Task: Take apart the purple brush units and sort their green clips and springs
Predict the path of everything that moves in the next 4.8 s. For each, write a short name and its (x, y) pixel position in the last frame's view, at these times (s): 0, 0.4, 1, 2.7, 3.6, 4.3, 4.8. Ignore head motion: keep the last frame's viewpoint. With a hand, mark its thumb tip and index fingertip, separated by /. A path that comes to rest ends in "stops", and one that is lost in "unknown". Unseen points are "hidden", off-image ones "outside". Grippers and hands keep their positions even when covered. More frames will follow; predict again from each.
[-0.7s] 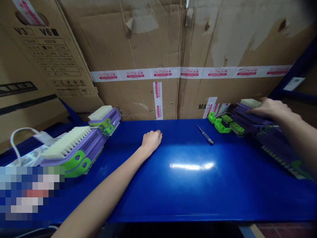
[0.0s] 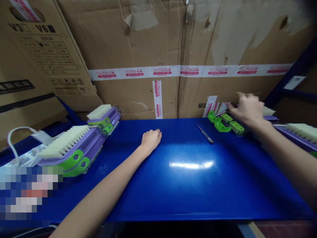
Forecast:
purple brush unit with white bristles: (300, 138) (300, 138) (300, 138) (262, 124) (171, 136) (166, 132) (163, 132)
clear plastic cover: hidden hidden hidden hidden (167, 152) (179, 133) (177, 134)
white lint roller with green ends: hidden hidden hidden hidden (168, 148) (177, 132) (175, 133)
green U-shaped clip: (308, 164) (308, 164) (308, 164) (283, 144) hidden hidden hidden
left hand: (160, 133)/(158, 135) (160, 133)/(158, 135) (160, 133)/(158, 135) (160, 133)/(158, 135) (159, 130)/(164, 121) (172, 140)/(167, 130) (167, 138)/(165, 122)
right hand: (226, 104)/(236, 97) (180, 142)/(178, 131) (179, 144)/(178, 134) (247, 117)/(252, 100) (181, 142)/(168, 144) (176, 142)/(173, 123) (182, 138)/(169, 124)

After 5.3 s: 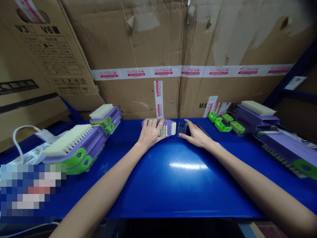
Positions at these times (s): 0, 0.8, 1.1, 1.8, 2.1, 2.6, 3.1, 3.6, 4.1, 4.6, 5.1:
small screwdriver: (200, 126) (196, 122) (188, 128) (182, 127) (182, 128) (199, 128) hidden hidden hidden (203, 135) (203, 135)
clear plastic cover: (182, 129) (182, 130) (182, 130) (182, 130) (182, 130) (182, 130) (180, 130) (180, 130) (179, 131) (176, 148) (234, 146)
white lint roller with green ends: (173, 128) (174, 127) (175, 126) (174, 126) (174, 126) (175, 124) (179, 118) (186, 120) (180, 130) (178, 147) (238, 147)
left hand: (169, 136)/(163, 119) (174, 130)/(164, 124) (175, 126)/(173, 119) (174, 125)/(174, 121) (176, 125)/(175, 121) (177, 123)/(175, 120) (179, 116)/(178, 113) (173, 126)/(172, 118) (168, 130)/(161, 121) stops
right hand: (179, 134)/(183, 119) (197, 123)/(194, 121) (187, 129)/(182, 127) (183, 129)/(181, 130) (183, 133)/(181, 131) (201, 131)/(201, 130) (183, 126)/(183, 115) (185, 123)/(184, 113) (183, 133)/(176, 126) (182, 152)/(175, 144) (238, 153)/(236, 148)

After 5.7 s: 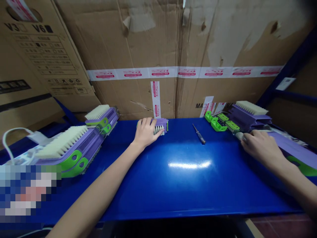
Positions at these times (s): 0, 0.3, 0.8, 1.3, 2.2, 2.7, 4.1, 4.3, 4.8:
purple brush unit with white bristles: (156, 126) (155, 126) (154, 126) (168, 128) (172, 131) (176, 124) (174, 130) (177, 127) (177, 122)
green U-shaped clip: hidden hidden hidden (156, 124) (152, 128) (149, 130) (154, 128) stops
flat green plastic insert: (167, 126) (167, 126) (167, 125) hidden hidden hidden hidden hidden (173, 114)
metal springs: hidden hidden hidden hidden hidden hidden hidden (158, 125) (150, 122)
left hand: (163, 129)/(157, 121) (163, 129)/(157, 120) (160, 129)/(146, 116) (167, 137)/(159, 119) (168, 141)/(167, 122) (157, 132)/(155, 122) (166, 134)/(167, 128) (158, 126)/(157, 124) (155, 124)/(150, 120)
right hand: (243, 140)/(248, 143) (231, 129)/(238, 135) (196, 120)/(198, 126) (172, 130)/(176, 112) (179, 136)/(175, 121) (181, 132)/(184, 112) (179, 133)/(182, 117) (183, 130)/(186, 114) (180, 124)/(186, 113)

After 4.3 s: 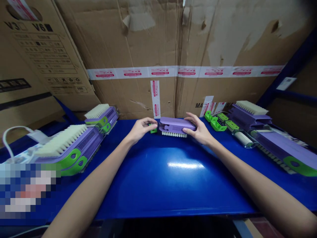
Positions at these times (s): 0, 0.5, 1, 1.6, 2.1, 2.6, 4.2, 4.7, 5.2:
flat green plastic insert: hidden (173, 114) (180, 122) (180, 119) (236, 126) (242, 134) hidden hidden hidden
metal springs: (158, 124) (150, 121) (153, 124) (156, 124) hidden hidden hidden (233, 136) hidden
left hand: (157, 126)/(156, 123) (154, 123)/(149, 119) (162, 129)/(156, 123) (160, 118)/(161, 126) (156, 115)/(156, 122) (156, 116)/(155, 122) (154, 124)/(152, 121) (152, 125)/(150, 122) (155, 133)/(153, 129)
right hand: (183, 129)/(185, 114) (180, 124)/(186, 112) (180, 123)/(179, 118) (180, 125)/(179, 116) (236, 130)/(238, 127) (245, 136)/(246, 141) unknown

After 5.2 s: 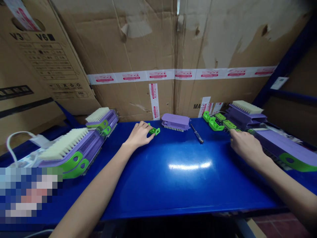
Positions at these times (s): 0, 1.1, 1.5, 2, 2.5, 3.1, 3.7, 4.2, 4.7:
purple brush unit with white bristles: (175, 122) (175, 122) (175, 122) (175, 122) (174, 122) (171, 124) (169, 127) (169, 128) (164, 129)
green U-shaped clip: (154, 131) (223, 146) (223, 135) (225, 135) stops
left hand: (154, 134)/(153, 130) (171, 144)/(170, 142) (170, 143)/(170, 141) (170, 143)/(170, 141) (170, 142)/(169, 138) (168, 135)/(163, 124) (165, 133)/(159, 123) (164, 132)/(161, 123) (159, 124)/(155, 119)
right hand: (234, 137)/(231, 138) (223, 151)/(220, 147) (224, 137)/(224, 137) (206, 125)/(206, 127) (189, 116)/(189, 113) (186, 120)/(185, 114) (180, 123)/(181, 117) (176, 129)/(180, 118) (175, 130)/(177, 119)

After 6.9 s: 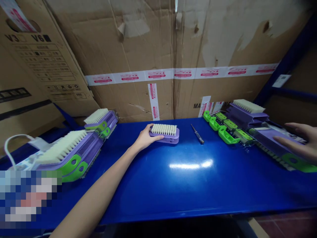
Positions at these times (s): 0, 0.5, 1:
purple brush unit with green clip: (277, 147) (261, 134) (248, 122)

